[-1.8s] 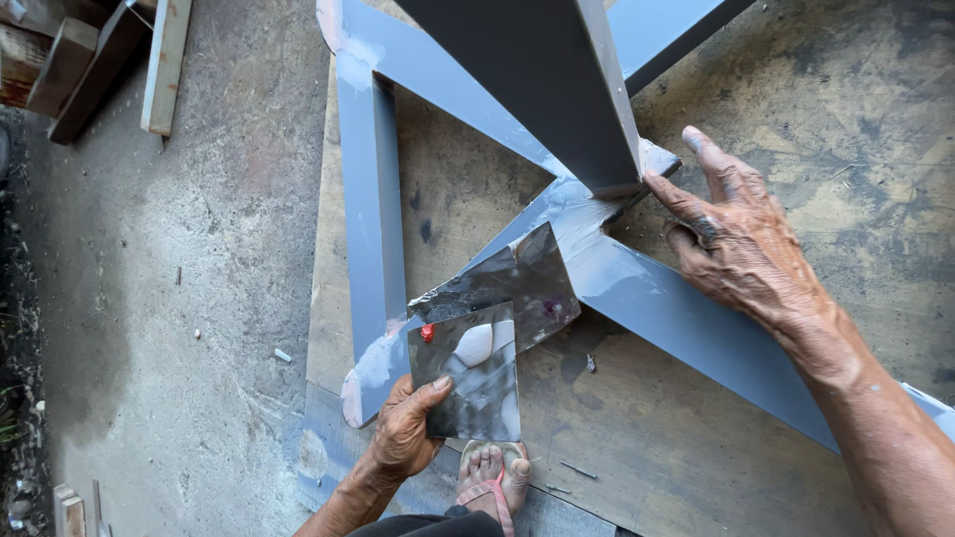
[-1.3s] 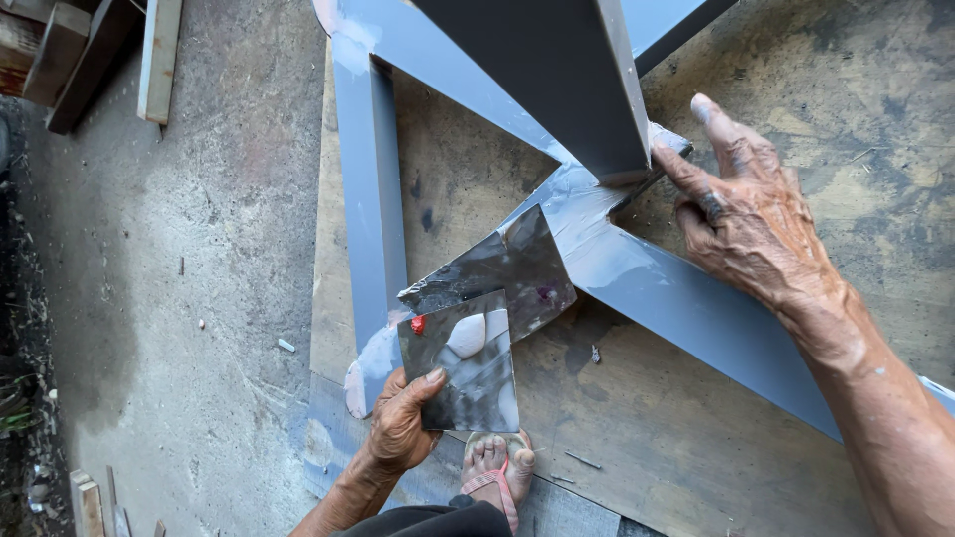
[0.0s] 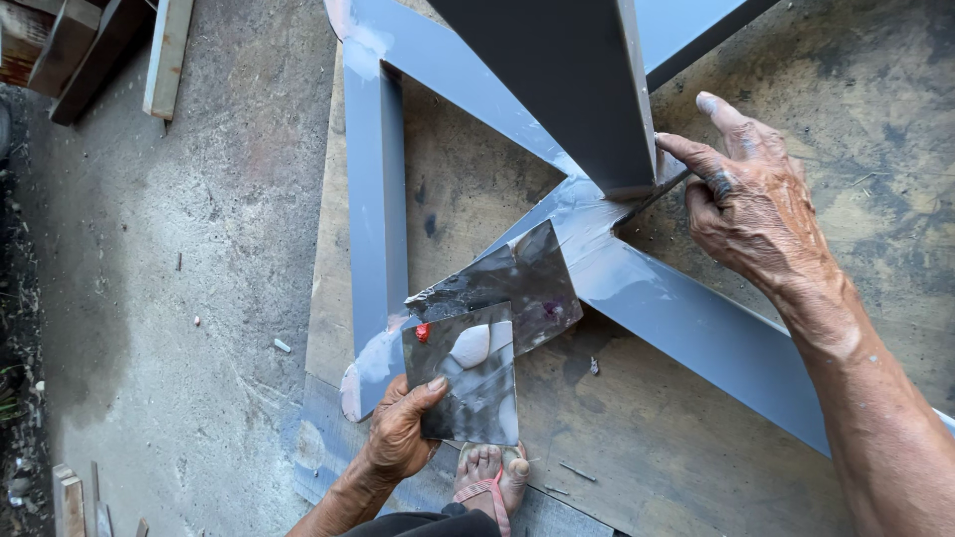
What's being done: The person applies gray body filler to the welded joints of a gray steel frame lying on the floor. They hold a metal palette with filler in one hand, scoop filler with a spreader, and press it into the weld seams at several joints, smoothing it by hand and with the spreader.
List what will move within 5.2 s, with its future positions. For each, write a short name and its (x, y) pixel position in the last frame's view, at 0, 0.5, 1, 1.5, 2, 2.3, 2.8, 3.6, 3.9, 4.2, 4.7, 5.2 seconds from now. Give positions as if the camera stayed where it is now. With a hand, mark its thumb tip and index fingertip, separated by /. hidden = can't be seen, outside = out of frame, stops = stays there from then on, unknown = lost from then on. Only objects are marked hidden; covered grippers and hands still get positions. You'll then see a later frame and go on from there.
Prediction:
square metal palette with filler and red dab: (463, 374) (462, 372) (452, 370) (472, 358) (467, 361) (503, 419) (480, 372) (410, 351) (452, 358) (386, 324) (403, 346) (406, 343)
flat metal filler spreader: (507, 291) (505, 284) (477, 267) (500, 228) (491, 237) (548, 285) (691, 320) (602, 354) (601, 391) (774, 268) (786, 115) (813, 107)
left hand: (438, 379)/(461, 366) (439, 374)/(462, 358) (420, 372)/(449, 351) (434, 350)/(483, 343) (428, 354)/(478, 345) (462, 404)/(503, 391) (454, 378)/(485, 367) (386, 366)/(420, 345) (434, 380)/(467, 368) (390, 368)/(392, 348) (388, 365)/(406, 344) (390, 359)/(409, 339)
right hand: (699, 185)/(652, 137) (691, 217)/(654, 166) (698, 253)/(675, 220) (506, 478)/(487, 373) (498, 479)/(469, 401) (637, 378)/(618, 339) (702, 340)/(721, 278) (617, 392)/(565, 359) (610, 449)/(543, 426) (772, 299)/(719, 281) (796, 133)/(712, 145) (801, 138)/(729, 143)

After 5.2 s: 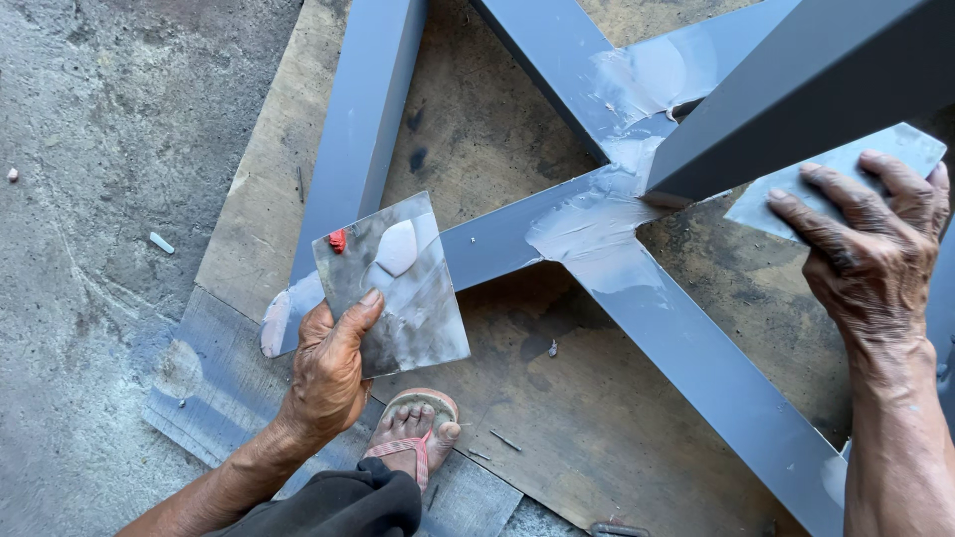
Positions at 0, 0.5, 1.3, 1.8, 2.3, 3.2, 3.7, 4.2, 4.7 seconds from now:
flat metal filler spreader: (839, 185) (813, 184) (819, 185) (789, 180) (836, 178) (831, 207) (788, 190) (811, 188) (830, 307)
left hand: (370, 302)/(392, 284) (375, 304)/(395, 289) (375, 303)/(395, 289) (375, 302)/(397, 292) (369, 300)/(390, 287) (360, 298)/(383, 283) (350, 295)/(372, 279) (367, 296)/(385, 272) (368, 291)/(394, 273)
right hand: (812, 206)/(760, 189) (786, 200)/(741, 180) (782, 198)/(746, 185) (772, 184)/(729, 172) (778, 186)/(762, 173) (816, 213)/(778, 193) (772, 171)/(751, 158) (808, 188)/(790, 164) (807, 287)/(804, 253)

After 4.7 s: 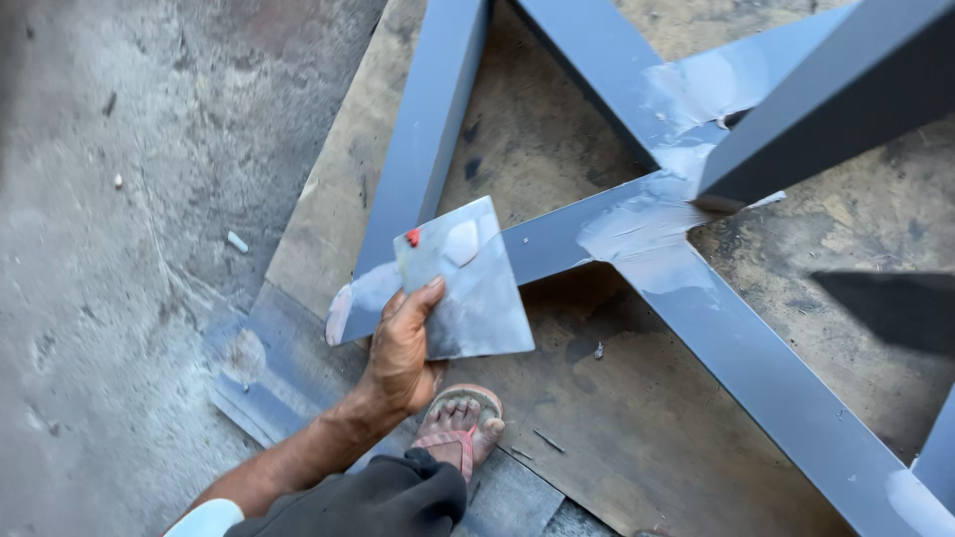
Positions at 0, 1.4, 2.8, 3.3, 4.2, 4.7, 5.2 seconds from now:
square metal palette with filler and red dab: (464, 283) (430, 220) (382, 159) (379, 321) (404, 384) (397, 377) (396, 370)
flat metal filler spreader: (900, 309) (636, 399) (894, 502) outside (852, 6) outside (853, 19)
left hand: (434, 282)/(457, 269) (396, 222)/(427, 212) (360, 183)/(373, 170) (347, 332)/(379, 309) (377, 387)/(409, 382) (371, 379)/(404, 367) (369, 375)/(402, 361)
right hand: (874, 289)/(870, 253) (656, 399)/(666, 387) (942, 495)/outside outside outside outside outside

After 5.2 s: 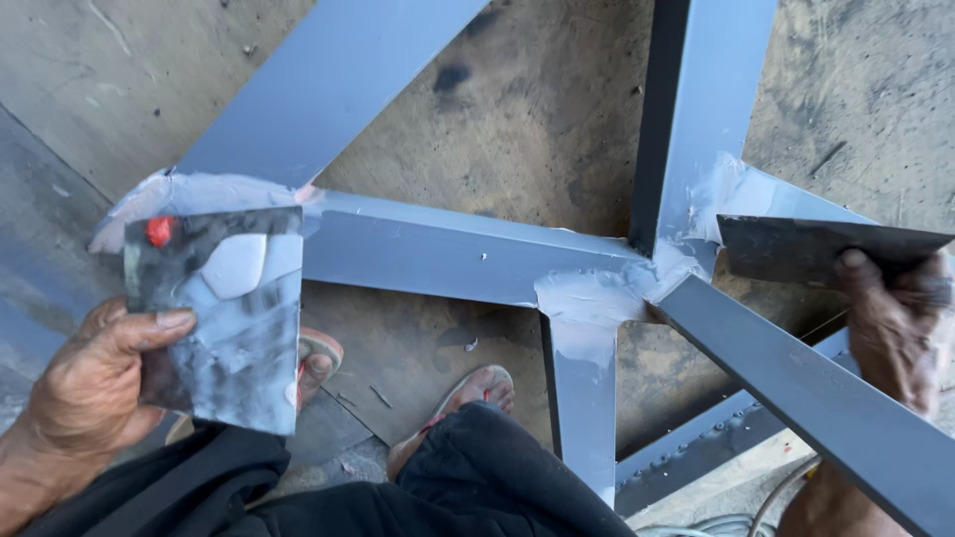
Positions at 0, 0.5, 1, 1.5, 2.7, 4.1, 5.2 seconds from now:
flat metal filler spreader: (828, 252) (860, 232) (897, 223) (901, 222) (901, 233) (773, 239) (828, 219)
right hand: (862, 231)/(893, 210) (857, 192)/(858, 185) (827, 192)/(845, 180) (878, 196)/(870, 196) (855, 219)/(865, 211) (823, 215)/(858, 224) (863, 213)/(899, 206)

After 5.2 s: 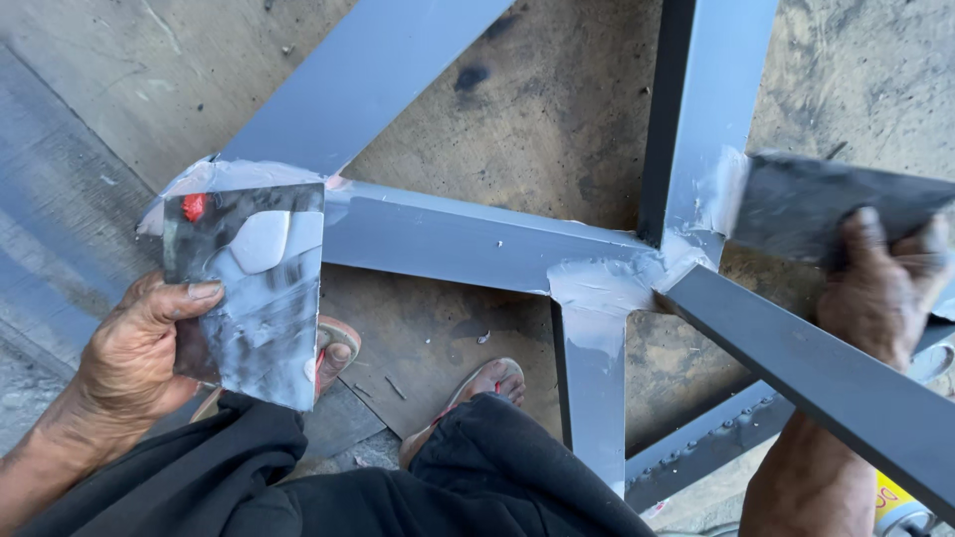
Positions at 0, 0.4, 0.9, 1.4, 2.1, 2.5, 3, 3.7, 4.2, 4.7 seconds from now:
square metal palette with filler and red dab: (246, 289) (247, 288) (249, 283) (239, 284) (238, 277) (234, 278) (241, 274) (249, 270) (253, 273) (244, 268)
flat metal filler spreader: (836, 210) (866, 204) (751, 206) (866, 153) (827, 149) (904, 201) (875, 252) (788, 194) (784, 199) (872, 202)
left hand: (204, 291)/(255, 273) (208, 288)/(257, 264) (203, 286)/(250, 260) (196, 284)/(241, 255) (198, 281)/(243, 250) (191, 280)/(237, 254) (201, 276)/(251, 246) (203, 273)/(246, 248) stops
right hand: (869, 203)/(904, 196) (843, 202)/(865, 191) (829, 191)/(852, 185) (872, 146)/(871, 138) (808, 138)/(839, 121) outside (886, 231)/(945, 239) (801, 189)/(808, 172) (806, 192)/(809, 184) (911, 211)/(916, 206)

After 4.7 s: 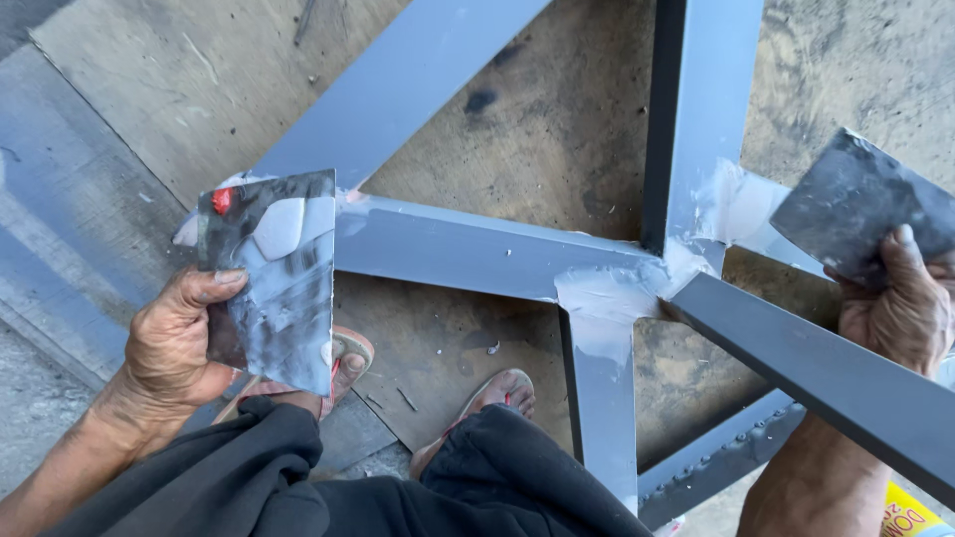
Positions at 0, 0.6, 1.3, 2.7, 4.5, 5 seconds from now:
square metal palette with filler and red dab: (270, 277) (298, 267) (215, 222) (129, 143) hidden hidden
flat metal filler spreader: (865, 209) (747, 440) (547, 346) (556, 257) hidden hidden
left hand: (230, 276)/(273, 255) (255, 262)/(301, 241) (160, 242)/(232, 224) (57, 169)/(121, 139) unknown
right hand: (903, 216)/(908, 211) (770, 441)/(777, 407) (560, 372)/(576, 338) (576, 290)/(586, 272) (519, 274)/(501, 222) (541, 360)/(544, 325)

